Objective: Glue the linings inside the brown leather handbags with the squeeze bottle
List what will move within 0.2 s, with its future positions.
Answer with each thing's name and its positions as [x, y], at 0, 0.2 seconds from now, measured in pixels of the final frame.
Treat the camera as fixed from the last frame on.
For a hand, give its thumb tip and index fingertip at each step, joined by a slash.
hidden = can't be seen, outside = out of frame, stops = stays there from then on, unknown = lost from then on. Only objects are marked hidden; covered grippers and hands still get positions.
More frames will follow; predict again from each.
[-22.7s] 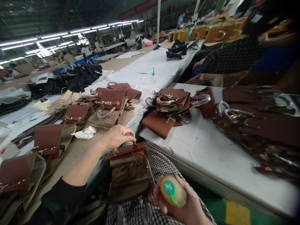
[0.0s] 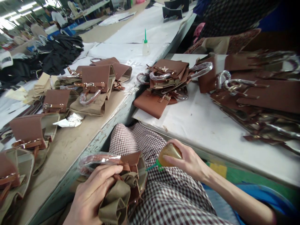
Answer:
brown leather handbag with olive lining: [120, 187] [117, 181]
amber glue squeeze bottle with green nozzle: [168, 156] [174, 149]
left hand: [116, 191]/[122, 178] [116, 174]/[117, 160]
right hand: [165, 154]/[166, 148] [169, 146]/[170, 145]

